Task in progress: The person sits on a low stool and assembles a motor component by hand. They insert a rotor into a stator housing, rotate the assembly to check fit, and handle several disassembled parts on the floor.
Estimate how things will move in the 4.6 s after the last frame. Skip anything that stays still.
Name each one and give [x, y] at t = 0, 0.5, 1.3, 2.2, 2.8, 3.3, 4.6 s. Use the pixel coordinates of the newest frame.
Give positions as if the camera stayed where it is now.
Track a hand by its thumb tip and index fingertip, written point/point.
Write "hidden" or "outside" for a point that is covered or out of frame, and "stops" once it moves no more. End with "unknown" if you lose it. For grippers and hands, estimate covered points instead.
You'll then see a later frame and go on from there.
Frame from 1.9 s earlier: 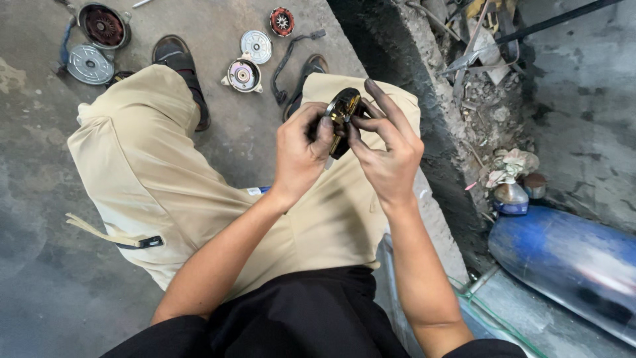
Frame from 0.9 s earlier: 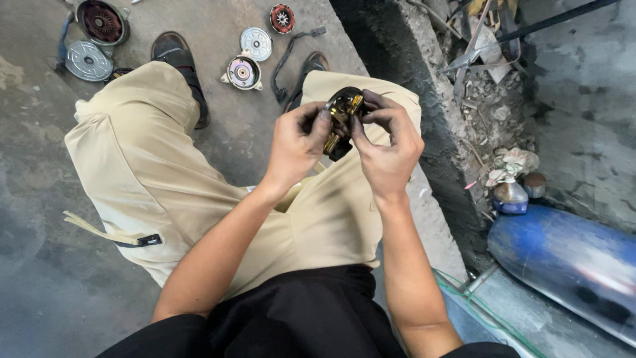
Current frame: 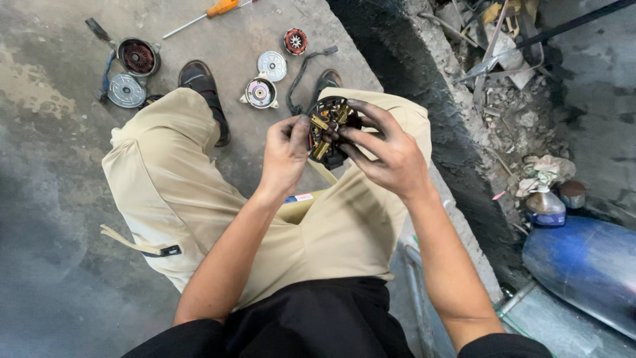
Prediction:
black round brush holder plate with brass contacts: [331, 131] [335, 134] [336, 132] [256, 54] [263, 44] [268, 60] [279, 66]
left hand: [305, 117]/[321, 126] [313, 123]/[325, 125] [313, 115]/[328, 126] [223, 54]/[245, 61] [231, 50]/[256, 57] [231, 60]/[261, 67] [242, 64]/[266, 72]
right hand: [346, 149]/[344, 131] [345, 137]/[356, 106] [353, 127]/[361, 101] [336, 0]/outside [275, 22]/outside [284, 43]/[278, 12] [299, 84]/[287, 53]

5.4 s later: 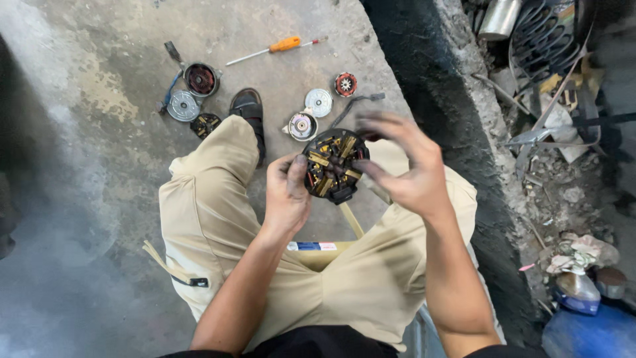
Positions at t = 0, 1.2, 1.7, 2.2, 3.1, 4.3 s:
black round brush holder plate with brass contacts: [334, 164] [256, 134] [258, 139] [279, 119] [300, 235] [267, 217]
copper-wound rotor: [345, 85] [345, 85] [342, 64] [329, 107] [329, 257] [294, 238]
left hand: [300, 159]/[320, 158] [223, 143]/[239, 143] [238, 144]/[240, 141] [262, 126]/[272, 123] [318, 258]/[293, 233] [292, 244]/[266, 226]
right hand: [361, 161]/[368, 124] [362, 83]/[367, 78] [330, 73]/[342, 49] [356, 105]/[326, 84] [331, 274]/[323, 197] [292, 257]/[290, 185]

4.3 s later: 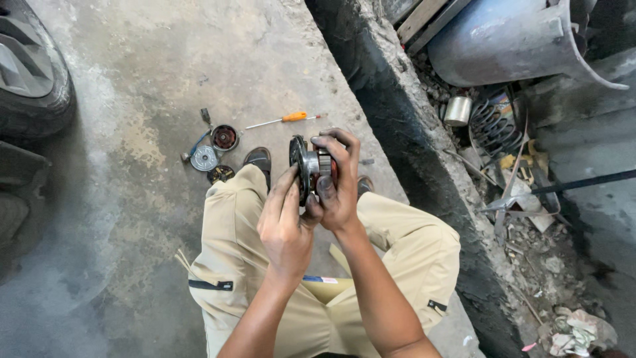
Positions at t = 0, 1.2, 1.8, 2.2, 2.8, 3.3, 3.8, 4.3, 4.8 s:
black round brush holder plate with brass contacts: [298, 169] [299, 177] [328, 195] [344, 202] [346, 204] [349, 212] [352, 212] [357, 208] [370, 233]
copper-wound rotor: [323, 169] [328, 182] [357, 194] [367, 191] hidden hidden hidden hidden hidden
left hand: [315, 195]/[296, 177] [307, 209]/[299, 190] [337, 232]/[328, 209] [334, 209]/[334, 189] [333, 208]/[337, 185] [337, 228]/[335, 199] [348, 226]/[344, 191] [372, 225]/[348, 188] [382, 249]/[372, 222]
right hand: [322, 179]/[319, 140] [311, 206]/[320, 151] [346, 211]/[353, 165] [373, 209]/[364, 170] [373, 225]/[363, 177] [384, 231]/[367, 181] [392, 222]/[366, 175] [410, 214]/[373, 168] [417, 239]/[382, 203]

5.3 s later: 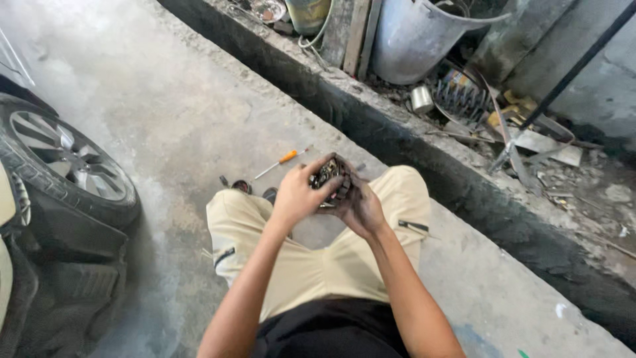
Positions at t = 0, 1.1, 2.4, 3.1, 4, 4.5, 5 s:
black round brush holder plate with brass contacts: [327, 182] hidden [312, 151] [297, 189] [325, 192] [314, 203] [320, 210]
copper-wound rotor: hidden hidden [324, 154] [308, 189] hidden hidden hidden
right hand: [358, 177]/[337, 164] [307, 75]/[282, 76] [359, 139]/[351, 123] [311, 201]/[311, 165] [335, 187]/[332, 181] [325, 205]/[322, 192] [327, 212]/[329, 201]

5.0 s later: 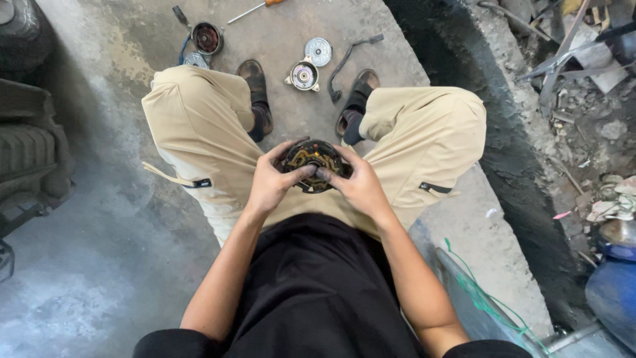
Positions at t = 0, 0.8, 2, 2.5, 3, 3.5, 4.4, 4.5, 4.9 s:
black round brush holder plate with brass contacts: [312, 166] [316, 174] [323, 163] [319, 162] [325, 155] [334, 159] [355, 166] [358, 161] [342, 174]
copper-wound rotor: hidden hidden hidden hidden hidden hidden [340, 164] [340, 160] [343, 142]
left hand: [312, 170]/[307, 141] [316, 176]/[312, 146] [329, 166]/[310, 140] [329, 165]/[310, 141] [336, 158]/[311, 137] [325, 159]/[313, 146] [354, 179]/[334, 153] [352, 175]/[331, 152] [336, 167]/[326, 152]
right hand: [321, 173]/[325, 148] [322, 181]/[333, 141] [344, 170]/[343, 154] [344, 153]/[346, 128] [346, 164]/[356, 136] [336, 179]/[341, 166] [363, 171]/[374, 128] [373, 175]/[398, 134] [379, 154]/[351, 147]

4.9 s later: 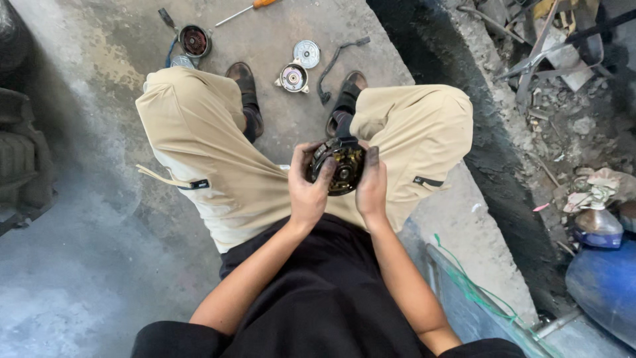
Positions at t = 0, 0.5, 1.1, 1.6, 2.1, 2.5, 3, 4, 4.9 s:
black round brush holder plate with brass contacts: [340, 166] [344, 159] [353, 88] [312, 71] [329, 74] [331, 74] [327, 76] [347, 58] [392, 142]
copper-wound rotor: [339, 135] [340, 116] [341, 96] [329, 84] [322, 77] [324, 77] [321, 79] [339, 66] [376, 145]
silver motor housing with mounting ears: [293, 77] [293, 77] [293, 77] [293, 77] [296, 78] [301, 79] [302, 82] [305, 50] [313, 92]
left hand: [334, 159]/[324, 145] [342, 159]/[326, 145] [348, 95]/[327, 82] [308, 57]/[292, 62] [286, 58]/[270, 68] [290, 61]/[272, 64] [288, 63]/[280, 62] [303, 18]/[289, 17] [305, 96]/[289, 88]
right hand: [375, 146]/[347, 140] [366, 140]/[359, 138] [378, 53]/[354, 75] [312, 38]/[319, 58] [328, 53]/[317, 64] [330, 55]/[317, 65] [327, 58]/[315, 66] [347, 40]/[334, 47] [401, 116]/[381, 127]

